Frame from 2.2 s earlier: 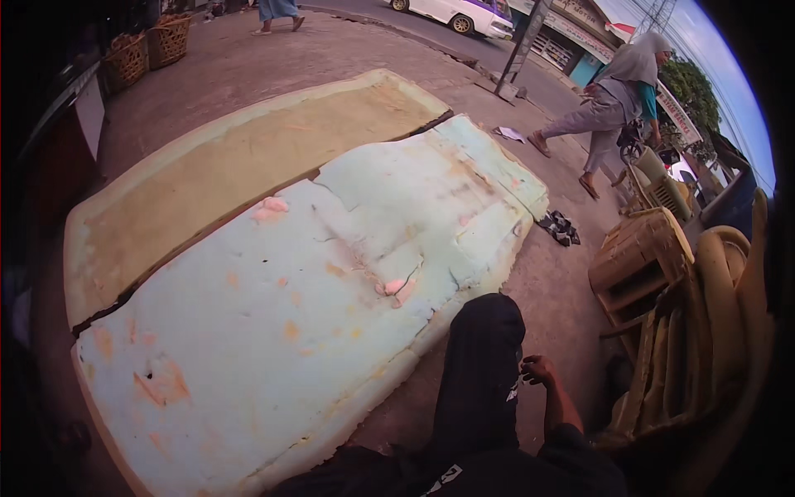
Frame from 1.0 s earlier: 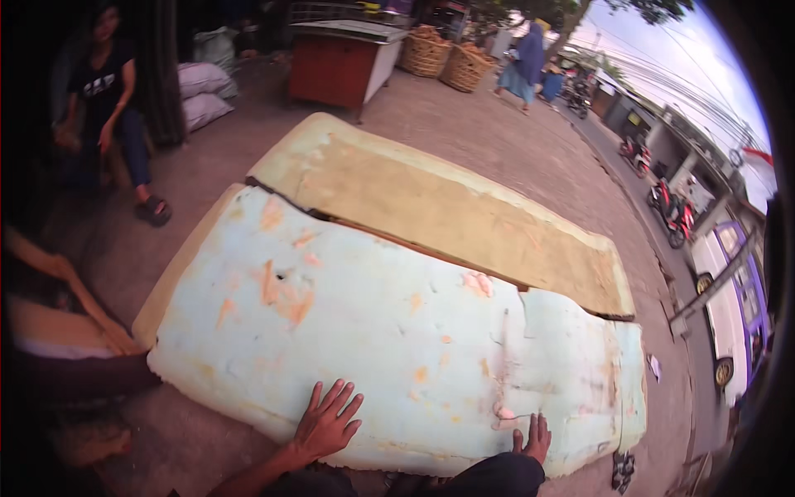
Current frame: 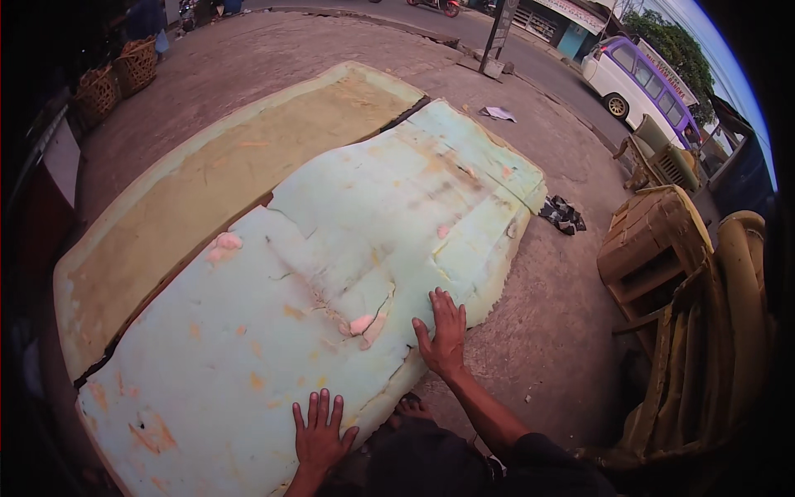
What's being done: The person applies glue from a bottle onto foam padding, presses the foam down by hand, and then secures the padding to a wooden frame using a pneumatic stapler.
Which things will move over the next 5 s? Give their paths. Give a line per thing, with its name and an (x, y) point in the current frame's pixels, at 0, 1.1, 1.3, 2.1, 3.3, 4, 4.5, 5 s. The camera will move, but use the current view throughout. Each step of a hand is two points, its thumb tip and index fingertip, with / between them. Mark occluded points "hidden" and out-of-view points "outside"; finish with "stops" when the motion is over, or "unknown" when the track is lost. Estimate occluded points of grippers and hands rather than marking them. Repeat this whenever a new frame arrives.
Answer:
light blue foam sheet: (311, 286) (299, 285) (305, 289) (261, 275) (254, 287) (271, 289) (272, 291) (276, 293)
left hand: (355, 426)/(335, 397) (304, 414)/(307, 395) (372, 369)/(378, 349) (459, 291)/(443, 267) (405, 355)/(400, 325) (454, 320)/(454, 286) (461, 310)/(473, 278) (470, 297)/(476, 268)
right hand: (415, 325)/(432, 296) (477, 302)/(475, 305) (465, 296)/(480, 300) (442, 306)/(450, 294) (443, 316)/(437, 311) (479, 302)/(473, 293) (462, 312)/(454, 306) (479, 281)/(481, 280)

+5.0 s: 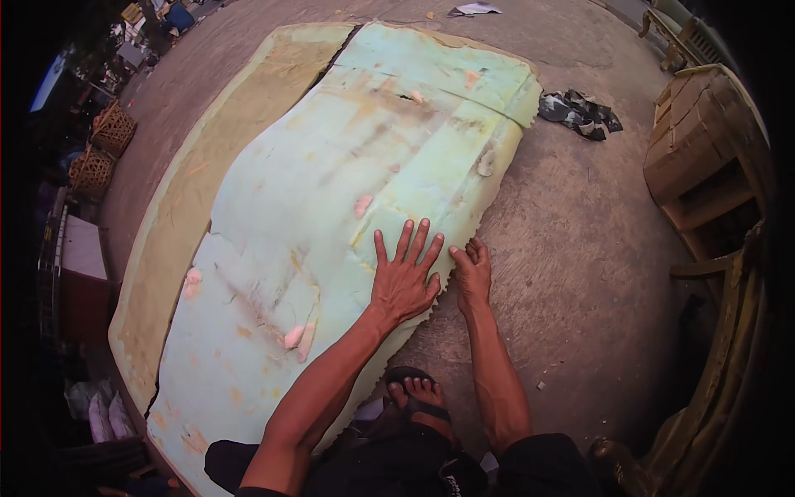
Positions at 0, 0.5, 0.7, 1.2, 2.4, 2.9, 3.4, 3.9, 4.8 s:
light blue foam sheet: (261, 298) (266, 292) (266, 288) (275, 297) (283, 320) stops
left hand: (435, 275)/(435, 236) (436, 277)/(434, 235) (441, 283)/(435, 238) (434, 289)/(434, 245) (412, 320)/(397, 273) (363, 310)/(352, 275) (255, 439)/(239, 428) outside outside
right hand: (454, 245)/(469, 235) (463, 163)/(496, 154) (488, 126)/(523, 120) (490, 100)/(529, 99) (316, 171)/(324, 137) (316, 208)/(324, 175) (314, 222)/(308, 194) (217, 430)/(204, 424) (267, 435)/(250, 425)

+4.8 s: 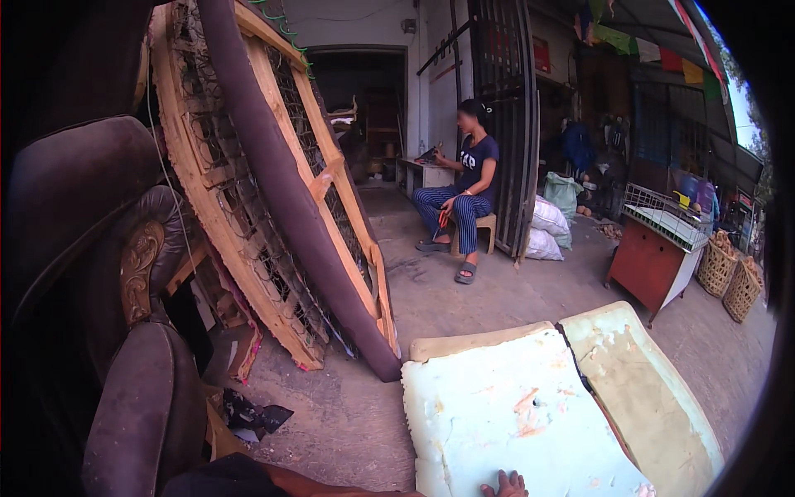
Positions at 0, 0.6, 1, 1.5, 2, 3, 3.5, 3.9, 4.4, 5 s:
left hand: outside (479, 477)/(489, 455) outside unknown
right hand: (481, 488)/(500, 471) (517, 475)/(524, 464) (563, 431)/(549, 414) (628, 422)/(596, 418) unknown

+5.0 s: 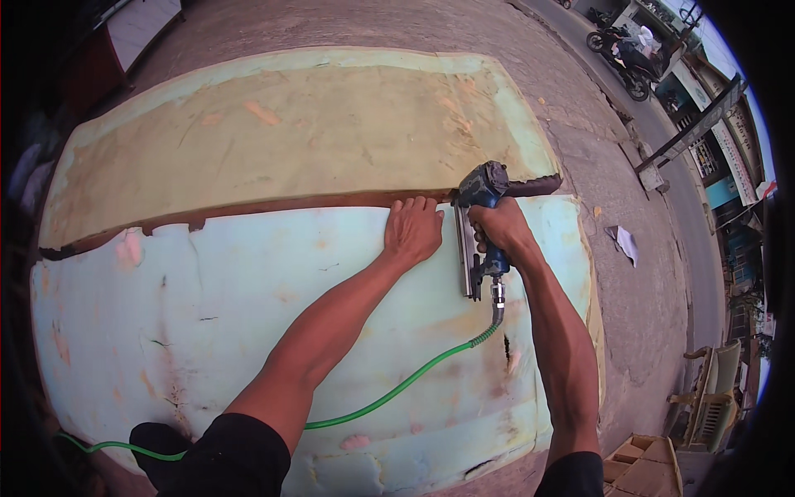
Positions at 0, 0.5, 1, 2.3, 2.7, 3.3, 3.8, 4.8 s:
blue pneumatic stapler with green hose: (482, 226) (472, 227) (432, 231) (315, 240) (272, 243) (236, 251) (207, 248) (177, 255)
left hand: (438, 214)/(430, 212) (397, 207)/(387, 213) (373, 207)/(368, 211) (245, 232)/(243, 224) (235, 234)/(234, 219) (195, 226)/(197, 224) (196, 230)/(201, 221) (179, 233)/(182, 221)
right hand: (473, 215)/(479, 227) (459, 217)/(467, 228) (417, 216)/(424, 227) (304, 227)/(311, 235) (258, 229)/(271, 238) (226, 240)/(235, 248) (195, 234)/(207, 242) (169, 238)/(175, 245)

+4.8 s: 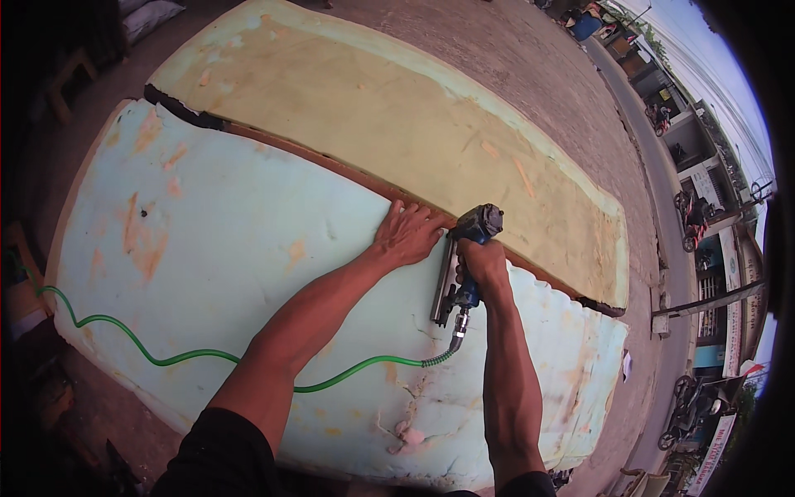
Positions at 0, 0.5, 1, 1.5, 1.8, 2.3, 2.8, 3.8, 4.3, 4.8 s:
blue pneumatic stapler with green hose: (463, 261) (440, 237) (424, 237) (384, 223) (351, 211) (314, 192) (291, 173) (301, 180) (290, 172) (261, 159)
left hand: (439, 230)/(441, 219) (406, 217)/(405, 206) (372, 195)/(369, 192) (303, 164)/(302, 152) (302, 166)/(302, 160) (265, 157)/(266, 140) (235, 146)/(238, 138) (280, 147)/(279, 151) (256, 145)/(257, 145) (225, 134)/(226, 135)
right hand: (461, 241)/(462, 250) (435, 221)/(436, 231) (419, 216)/(420, 225) (377, 199)/(379, 206) (345, 190)/(347, 200) (314, 172)/(316, 179) (285, 156)/(288, 164) (298, 163)/(300, 170) (282, 155)/(285, 162) (254, 142)/(255, 146)

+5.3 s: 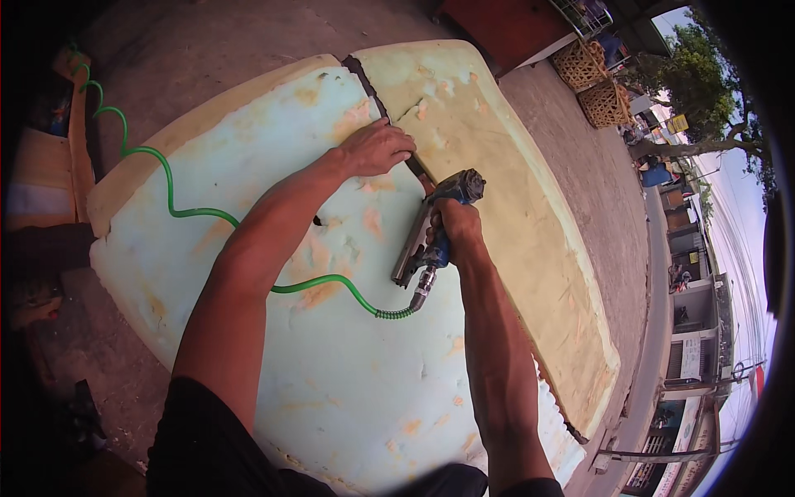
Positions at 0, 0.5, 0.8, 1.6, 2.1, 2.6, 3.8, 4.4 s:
blue pneumatic stapler with green hose: (436, 226) (411, 168) (392, 162) (383, 140) (372, 120) (363, 108) outside outside
left hand: (403, 157)/(405, 151) (361, 125)/(372, 114) (361, 129)/(372, 118) (351, 112)/(361, 83) (340, 98)/(348, 68) (335, 96)/(340, 64) (468, 419)/(486, 408) (469, 426)/(489, 406)
right hand: (436, 207)/(435, 213) (412, 151)/(413, 159) (391, 147)/(392, 154) (380, 121)/(381, 129) (368, 105)/(368, 114) (358, 95)/(359, 104) outside outside

